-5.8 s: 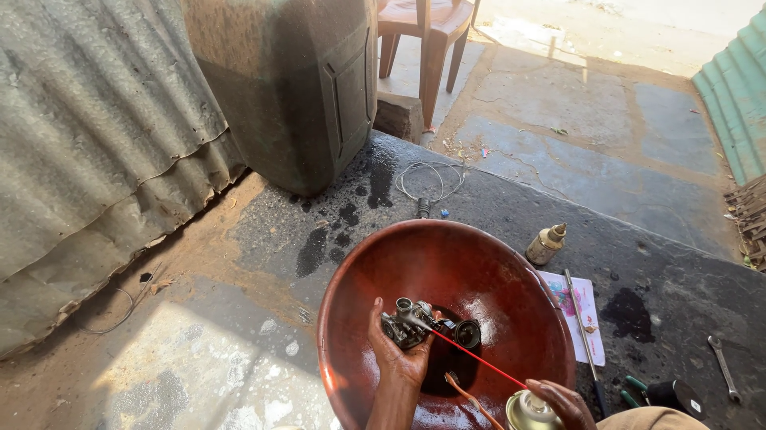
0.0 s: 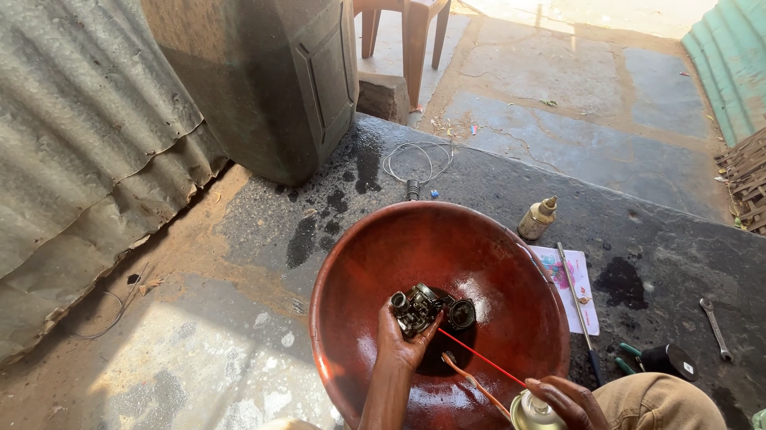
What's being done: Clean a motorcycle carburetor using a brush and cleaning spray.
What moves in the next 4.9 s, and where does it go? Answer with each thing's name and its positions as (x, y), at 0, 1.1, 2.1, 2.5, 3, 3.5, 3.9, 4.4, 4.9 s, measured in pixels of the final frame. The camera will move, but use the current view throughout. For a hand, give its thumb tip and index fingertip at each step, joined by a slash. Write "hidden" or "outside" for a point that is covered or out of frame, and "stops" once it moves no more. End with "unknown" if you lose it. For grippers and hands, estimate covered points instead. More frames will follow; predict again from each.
metal motorcycle carburetor: (415, 309) (416, 311) (404, 314) (394, 319) (408, 311) (401, 308) (397, 299) (400, 310) (406, 301)
spray can with red straw: (539, 413) (540, 413) outside outside outside outside stops
orange toothbrush: (478, 385) (478, 385) (478, 385) (478, 385) (478, 385) (478, 385) (489, 332) (523, 392) (498, 346)
left hand: (397, 298)/(412, 296) (398, 297)/(414, 297) (378, 286)/(389, 293) (377, 285)/(396, 293) (384, 284)/(397, 288) (376, 282)/(387, 290) (369, 279)/(381, 286) (369, 282)/(382, 287) (379, 286)/(400, 285)
right hand: (533, 418)/(540, 380) (531, 421)/(542, 378) (743, 357)/outside outside outside (537, 400)/(546, 363) (525, 364)/(502, 336) (559, 383)/(536, 357) (531, 383)/(516, 343)

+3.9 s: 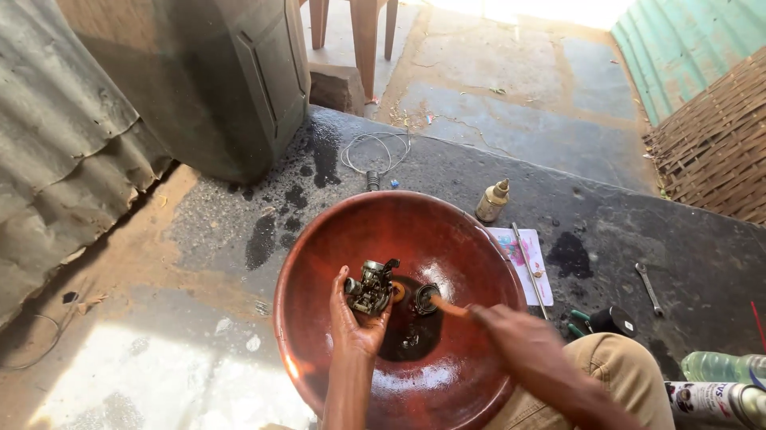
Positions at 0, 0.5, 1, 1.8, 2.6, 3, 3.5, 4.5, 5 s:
metal motorcycle carburetor: (371, 288) (375, 298) (380, 289) (363, 283) (361, 285) (355, 283) (359, 290) (357, 285) (361, 280)
orange toothbrush: (461, 312) (495, 364) (470, 323) (376, 307) (374, 310) (374, 305) (370, 318) (385, 311) (371, 312)
left hand: (341, 271)/(354, 277) (341, 273)/(354, 277) (352, 276)/(373, 274) (346, 294)/(361, 283) (338, 293)/(361, 274) (341, 291)/(352, 279) (338, 292)/(350, 287) (340, 291)/(347, 285) (343, 285)/(352, 278)
right hand: (495, 338)/(473, 315) (527, 352)/(505, 331) (502, 354)/(486, 319) (397, 355)/(394, 316) (396, 355)/(390, 315) (397, 350)/(392, 316) (398, 332)/(389, 308) (410, 346)/(401, 313) (403, 342)/(395, 315)

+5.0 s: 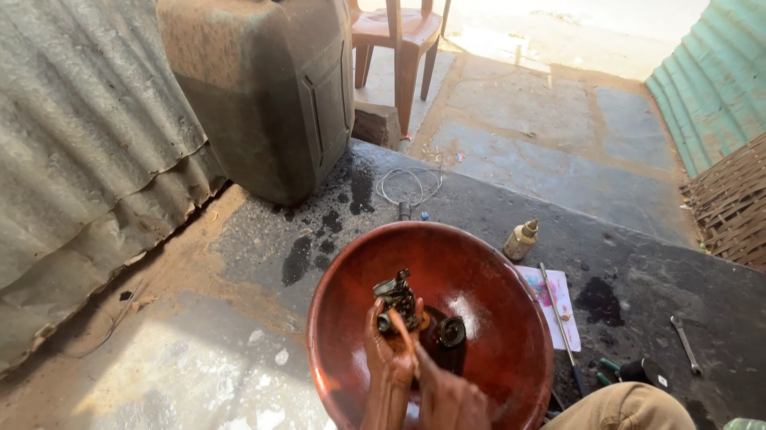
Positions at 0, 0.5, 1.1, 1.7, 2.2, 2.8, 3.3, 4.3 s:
metal motorcycle carburetor: (396, 301) (412, 321) (408, 310) (417, 325) (408, 319) (409, 315) (404, 305) (388, 310)
orange toothbrush: (405, 333) (414, 333) (414, 321) (431, 329) (429, 340) (428, 323) (455, 336) (412, 339)
left hand: (379, 305)/(388, 299) (384, 304)/(400, 302) (395, 317)/(402, 310) (406, 331)/(406, 317) (388, 308)/(398, 309) (390, 306)/(401, 309) (387, 305)/(400, 295) (383, 310)/(392, 301)
right hand: (435, 366)/(427, 339) (444, 366)/(429, 326) (452, 367)/(435, 331) (468, 349)/(447, 312) (462, 370)/(451, 338) (457, 359)/(444, 323) (483, 365)/(473, 337) (427, 370)/(431, 330)

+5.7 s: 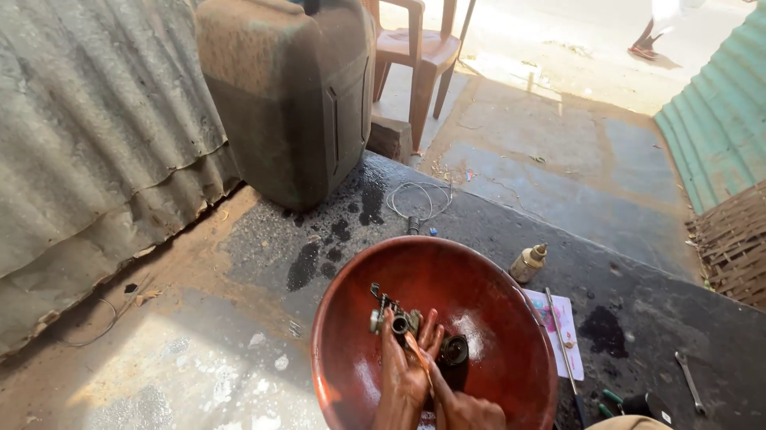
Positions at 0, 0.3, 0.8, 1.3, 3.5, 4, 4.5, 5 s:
metal motorcycle carburetor: (394, 318) (391, 314) (399, 313) (401, 317) (426, 341) (434, 330) (422, 339) (412, 338)
orange toothbrush: (420, 358) (418, 343) (419, 326) (423, 330) (607, 402) stops
left hand: (389, 315)/(390, 314) (380, 311)/(406, 314) (389, 317)/(398, 310) (396, 324)/(397, 323) (405, 316)/(421, 315) (428, 322)/(427, 319) (419, 328)/(428, 322) (421, 337)/(421, 329)
right hand: (440, 393)/(432, 355) (438, 385)/(435, 352) (437, 374)/(432, 336) (439, 380)/(440, 348) unknown

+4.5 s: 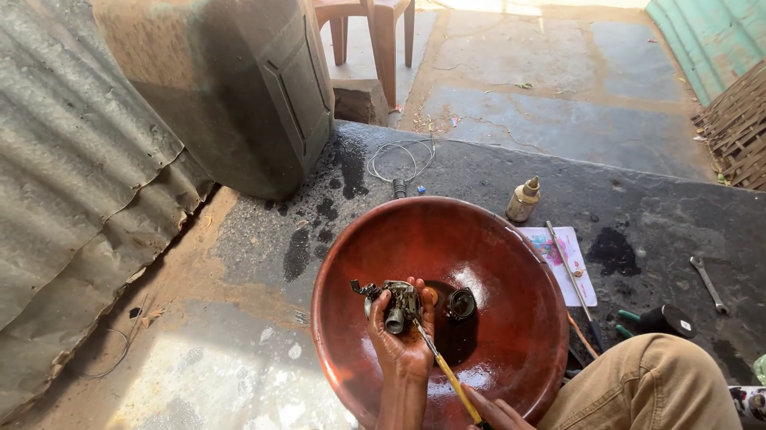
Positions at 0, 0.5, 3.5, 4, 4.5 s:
screwdriver with yellow-sleeved shaft: (449, 373) (439, 368) hidden hidden (434, 362)
left hand: (387, 293)/(398, 285) (393, 301)/(393, 293) (395, 305)/(392, 305) stops
right hand: outside/(475, 403) (455, 414)/(454, 375) unknown

